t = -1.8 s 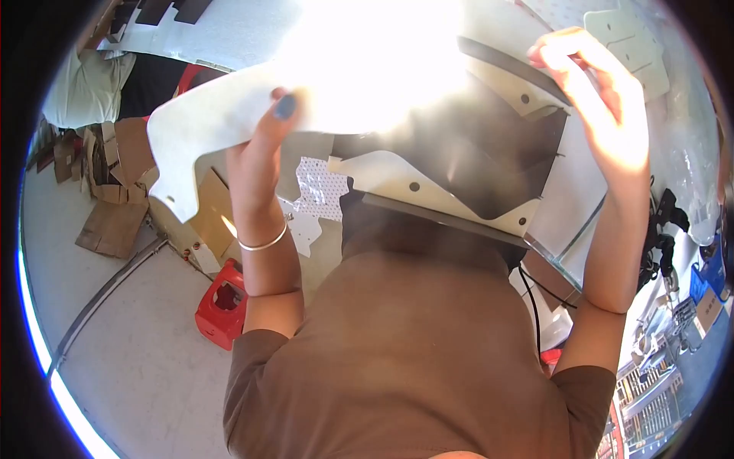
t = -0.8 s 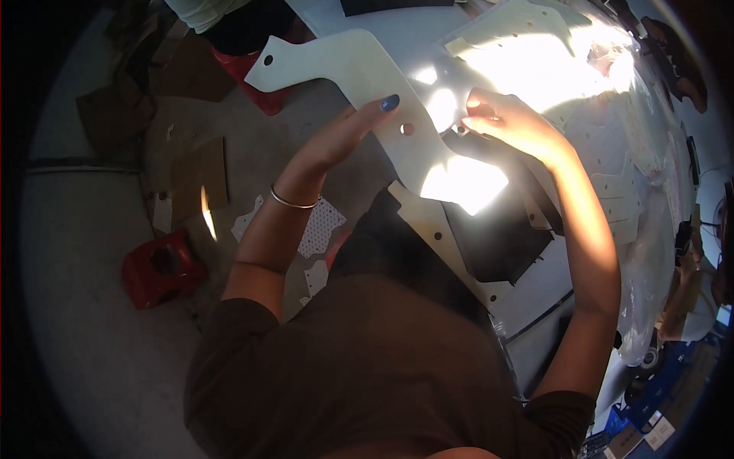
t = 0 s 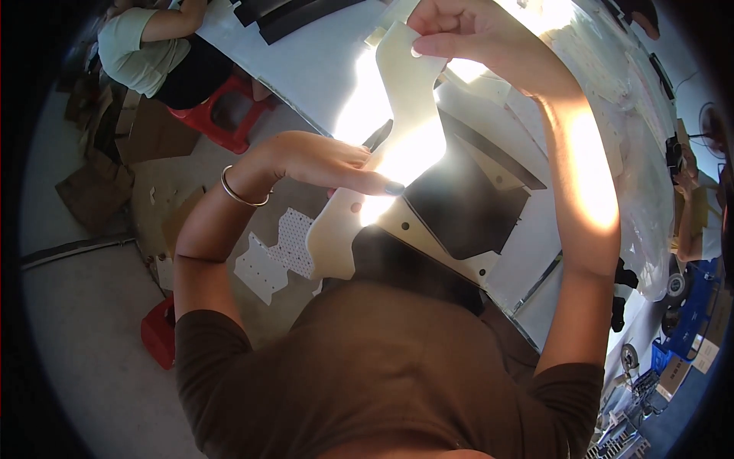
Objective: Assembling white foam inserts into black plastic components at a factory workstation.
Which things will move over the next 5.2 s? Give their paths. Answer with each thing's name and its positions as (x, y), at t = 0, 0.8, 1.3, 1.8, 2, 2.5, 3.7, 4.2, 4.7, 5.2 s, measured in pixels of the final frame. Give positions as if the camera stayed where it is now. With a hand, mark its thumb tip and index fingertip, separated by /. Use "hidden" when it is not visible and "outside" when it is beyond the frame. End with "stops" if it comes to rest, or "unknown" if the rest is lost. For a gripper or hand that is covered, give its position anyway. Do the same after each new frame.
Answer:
white wavy foam insert: (401, 149) (366, 30) (357, 77) (295, 122) (277, 111) (344, 121) (422, 125) (432, 134) (360, 156) (359, 168)
stack of black plastic components: (459, 204) (459, 204) (459, 204) (446, 193) (464, 191) (455, 184) (465, 205) stops
left hand: (395, 191)/(352, 211) (409, 48)/(403, 29) (372, 106)/(378, 81) (264, 132)/(270, 105) (237, 129)/(256, 106) (307, 122)/(317, 94) (396, 141)/(385, 143) (428, 137)/(427, 130) (346, 150)/(348, 118) (348, 158)/(359, 142)
right hand: (419, 48)/(411, 41) (563, 47)/(534, 31) (542, 147)/(540, 154) (439, 110)/(440, 99) (505, 127)/(513, 125) (518, 235)/(512, 254) (546, 182)/(538, 185) (545, 193)/(542, 194) (541, 201)/(540, 199) (520, 145)/(518, 140)

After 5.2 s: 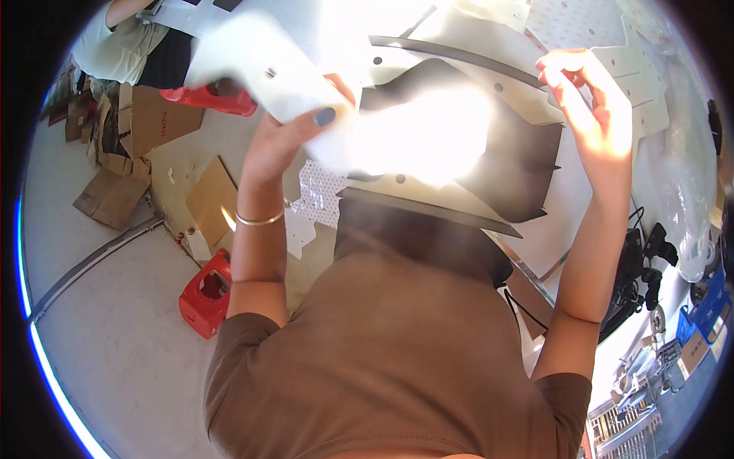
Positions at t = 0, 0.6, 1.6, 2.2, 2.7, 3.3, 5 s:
white wavy foam insert: (338, 124) (431, 127) (434, 65) (457, 157) (463, 186) (467, 205) (477, 219)
left hand: (318, 115)/(337, 90) (408, 167)/(348, 144) (417, 154)/(430, 66) (470, 200)/(484, 164) (478, 201)/(485, 187) (480, 207)/(484, 196) (491, 224)/(492, 197)
right hand: (551, 79)/(548, 73) (587, 57)/(564, 34) (640, 122)/(642, 92) (600, 188)/(597, 178) (552, 199)/(558, 199) (541, 203)/(553, 201) (543, 208)/(554, 207)

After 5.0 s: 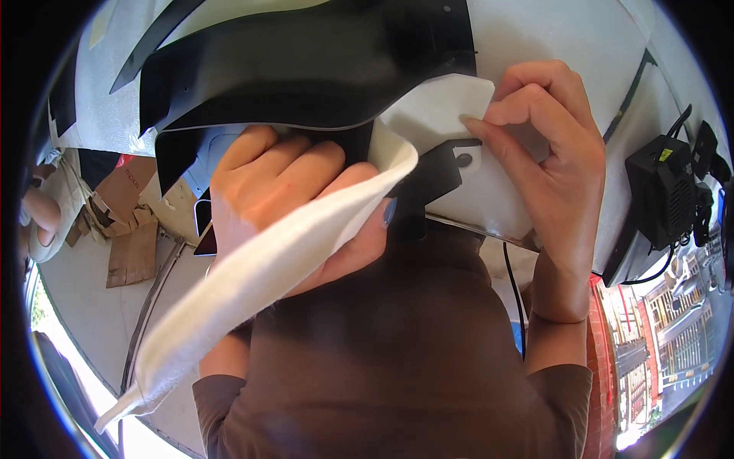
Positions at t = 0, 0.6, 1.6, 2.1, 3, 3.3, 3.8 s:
white wavy foam insert: (333, 224) (311, 211) (293, 169) (310, 144) (95, 344) (84, 287) (116, 396)
stack of black plastic components: (315, 92) (315, 92) (315, 92) (249, 69) (269, 229) (310, 96) outside
left hand: (368, 214)/(351, 171) (368, 201)/(361, 174) (349, 227)/(358, 200) (375, 207)/(387, 176) (77, 373)/(66, 330) (72, 323)/(54, 292) (168, 425)/(134, 341)
right hand: (488, 128)/(505, 126) (480, 126)/(500, 124) (501, 114)/(506, 98) (313, 7)/outside (471, 221)/(466, 189) (477, 36)/(457, 15) unknown

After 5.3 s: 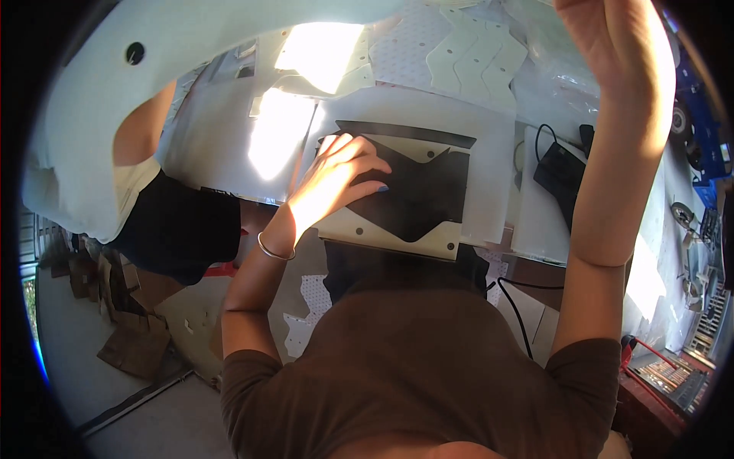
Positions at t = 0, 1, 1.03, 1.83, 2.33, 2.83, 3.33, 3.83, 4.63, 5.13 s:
white wavy foam insert: (195, 29) (374, 159) (375, 160) (392, 202) (388, 202) (387, 205) (385, 204) (388, 205) (390, 201) (386, 195)
left hand: (381, 189)/(385, 167) (412, 184)/(410, 170) (412, 186)/(410, 171) (430, 204)/(405, 197) (425, 206)/(399, 195) (432, 208)/(406, 192) (418, 208)/(402, 192) (417, 220)/(395, 190) (416, 219)/(390, 189) (419, 214)/(394, 192)

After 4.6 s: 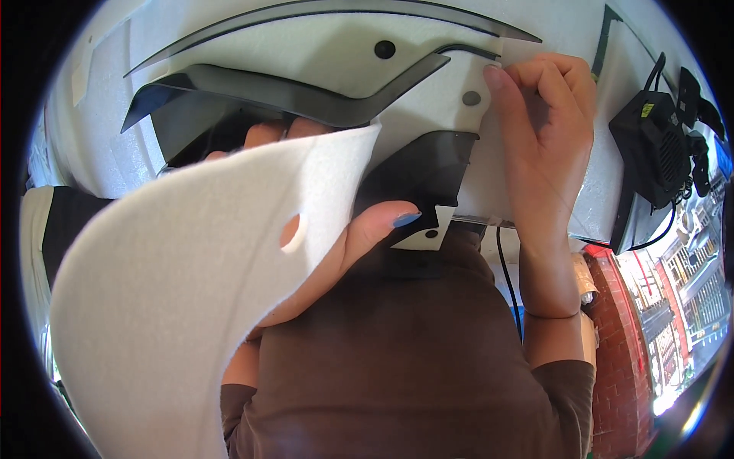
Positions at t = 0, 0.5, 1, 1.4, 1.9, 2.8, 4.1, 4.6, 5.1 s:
white wavy foam insert: (315, 193) (305, 191) (318, 159) (315, 149) (310, 168) (311, 157) (306, 193) (288, 115) (259, 143)
left hand: (376, 211)/(317, 134) (381, 214)/(326, 144) (387, 199)/(346, 147) (384, 190)/(344, 146) (387, 199)/(347, 149) (387, 187)/(345, 145) (342, 211)/(312, 177) (329, 217)/(328, 210) (326, 205)/(325, 204)
right hand: (492, 77)/(512, 86) (493, 73)/(510, 79) (480, 109)/(518, 103) (472, 109)/(520, 89) (496, 103)/(533, 95) (480, 152)/(482, 123) (454, 138)/(440, 112) (468, 115)/(453, 97) (465, 122)/(438, 103)

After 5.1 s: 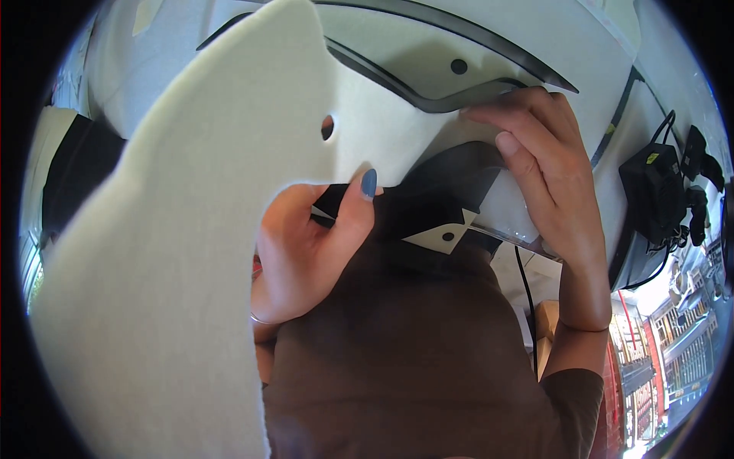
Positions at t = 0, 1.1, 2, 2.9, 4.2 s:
white wavy foam insert: (333, 115) (314, 88) (313, 149) (312, 133) (300, 123)
stack of black plastic components: (430, 184) (360, 181) (350, 188) (365, 176) (322, 169)
left hand: (383, 182)/(380, 182) (253, 230)/(235, 205) (232, 265)/(232, 259) (221, 263)/(246, 275) (235, 206)/(242, 230)
right hand: (506, 140)/(485, 122) (407, 87)/(418, 77) (418, 82)/(434, 90) (444, 177)/(423, 128) (422, 149)/(390, 106)

